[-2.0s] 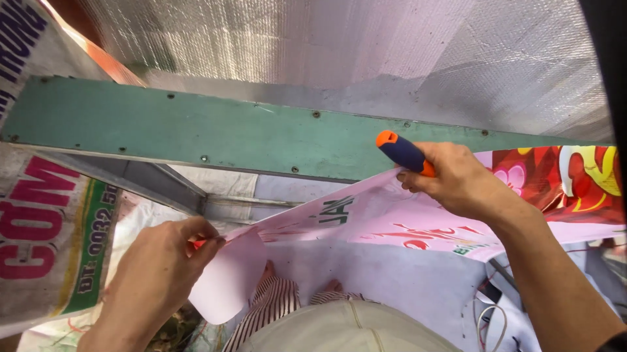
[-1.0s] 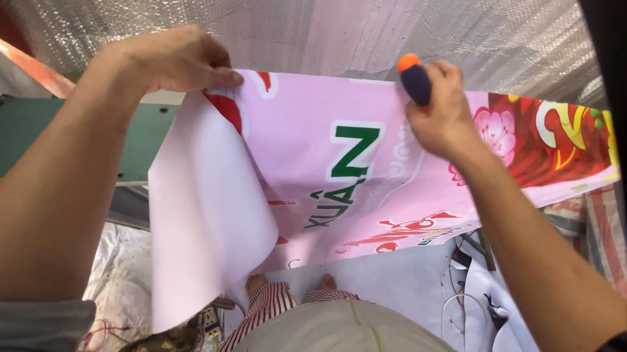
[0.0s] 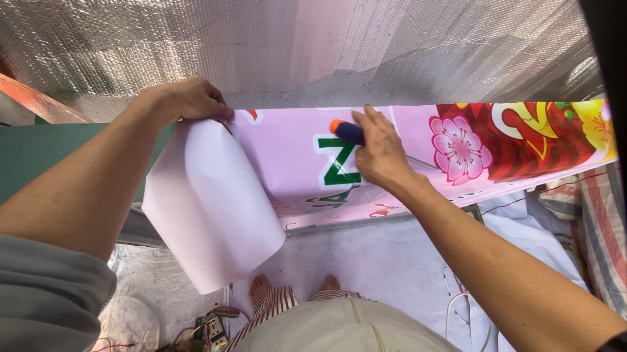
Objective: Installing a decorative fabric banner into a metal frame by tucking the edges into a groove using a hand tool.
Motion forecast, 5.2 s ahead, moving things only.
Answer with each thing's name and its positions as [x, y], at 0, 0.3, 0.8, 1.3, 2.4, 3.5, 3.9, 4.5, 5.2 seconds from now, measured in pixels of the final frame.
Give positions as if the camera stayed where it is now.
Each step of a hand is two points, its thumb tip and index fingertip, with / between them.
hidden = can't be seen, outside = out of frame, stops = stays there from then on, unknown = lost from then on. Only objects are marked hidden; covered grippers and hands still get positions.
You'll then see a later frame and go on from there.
pink printed banner: [348, 166] [367, 165] [369, 162] [338, 204] [341, 193] [342, 186] [339, 189] [315, 166] [318, 144]
screwdriver with blue and orange handle: [364, 140] [317, 144] [311, 147] [316, 145] [310, 141] [301, 138] [309, 128] [299, 97] [231, 130]
left hand: [230, 115]/[226, 113] [231, 115]/[225, 110] [207, 193]/[129, 127] [231, 241]/[155, 219] [297, 220]/[261, 187] [76, 317]/[71, 311] outside/[1, 298] outside outside
right hand: [369, 150]/[355, 114] [321, 151]/[294, 120] [320, 151]/[297, 122] [317, 153]/[299, 121] [314, 151]/[297, 124] [312, 145]/[309, 138] [318, 137]/[296, 122] [298, 104]/[285, 104] [229, 139]/[206, 98]

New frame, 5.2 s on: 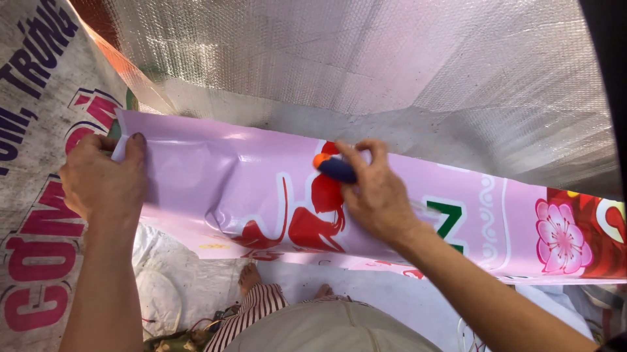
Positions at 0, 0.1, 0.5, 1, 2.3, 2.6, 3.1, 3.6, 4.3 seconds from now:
pink printed banner: [443, 217] [440, 222] [442, 229] [439, 221] [437, 222] [439, 224] [436, 223] [469, 223] [435, 227]
screwdriver with blue and orange handle: [355, 179] [347, 185] [343, 195] [318, 197] [309, 199] [309, 200] [302, 198] [413, 182] [540, 282]
left hand: [136, 138]/[120, 150] [133, 138]/[116, 148] [118, 125]/[95, 130] [130, 140]/[111, 131] [147, 138]/[142, 126] [141, 150]/[143, 120] [180, 152]/[166, 121] [180, 152]/[165, 120] [177, 155]/[166, 125]
right hand: [350, 187]/[338, 143] [337, 189]/[328, 150] [339, 204]/[318, 170] [314, 204]/[294, 173] [307, 210]/[282, 176] [307, 209]/[283, 178] [297, 207]/[276, 175] [403, 188]/[389, 163] [547, 248]/[544, 267]

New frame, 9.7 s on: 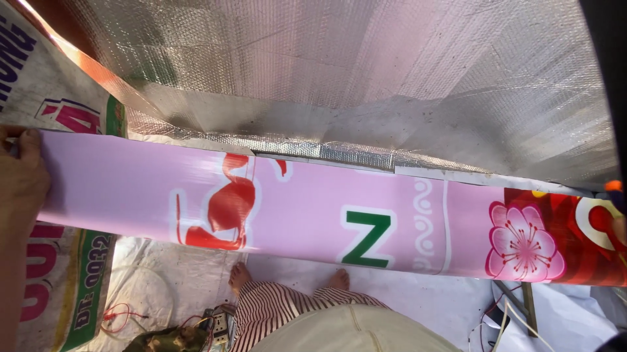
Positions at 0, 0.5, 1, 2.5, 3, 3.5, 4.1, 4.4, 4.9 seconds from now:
pink printed banner: [365, 225] [377, 231] [338, 238] [359, 244] [353, 240] [266, 233] [179, 207] [159, 205] [142, 213]
screwdriver with blue and orange handle: hidden [369, 166] [205, 212] [208, 214] [209, 215] [191, 219] [37, 179] [25, 183] [10, 184]
left hand: [29, 130]/[29, 133] [39, 132]/[25, 133] [25, 138]/[43, 132] [38, 119]/[39, 149] [37, 120]/[43, 149] [21, 125]/[38, 134] [37, 128]/[62, 131] [36, 128]/[48, 119] [26, 119]/[34, 119]

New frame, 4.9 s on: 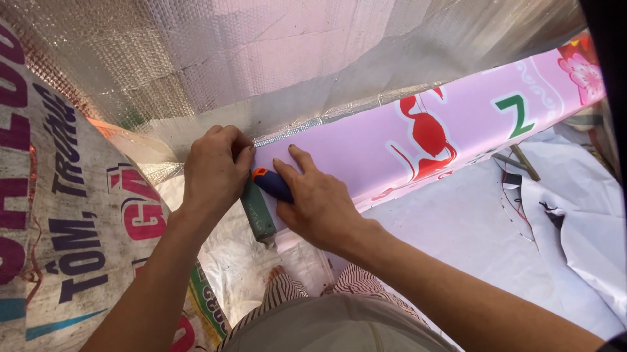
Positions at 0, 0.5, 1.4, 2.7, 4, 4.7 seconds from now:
pink printed banner: [495, 119] [495, 121] [496, 118] [494, 123] [476, 130] [485, 132]
screwdriver with blue and orange handle: [294, 196] [287, 194] [284, 199] [296, 193] [299, 206] [309, 209]
left hand: [246, 147]/[250, 146] [249, 151]/[247, 150] [253, 158]/[248, 152] [251, 157]/[243, 156] [238, 186]/[225, 172] [261, 219]/[226, 174]
right hand: [287, 202]/[278, 162] [267, 203]/[277, 172] [263, 202]/[276, 181] [276, 194]/[282, 173] [267, 214]/[279, 178] [291, 232]/[278, 183]

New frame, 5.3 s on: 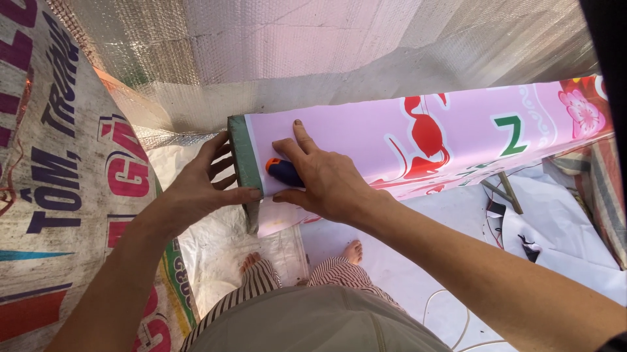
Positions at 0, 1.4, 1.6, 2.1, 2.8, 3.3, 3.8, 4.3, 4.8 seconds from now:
pink printed banner: [493, 135] [500, 135] [500, 135] [499, 130] [495, 126] [501, 126] [504, 130] stops
left hand: [270, 200]/[230, 134] [277, 202]/[260, 116] [275, 203]/[259, 114] [248, 126]/[247, 111] [248, 117]/[248, 115] [249, 116]/[246, 116] [260, 124]/[248, 123] [260, 124]/[246, 125] [254, 120]/[248, 115]

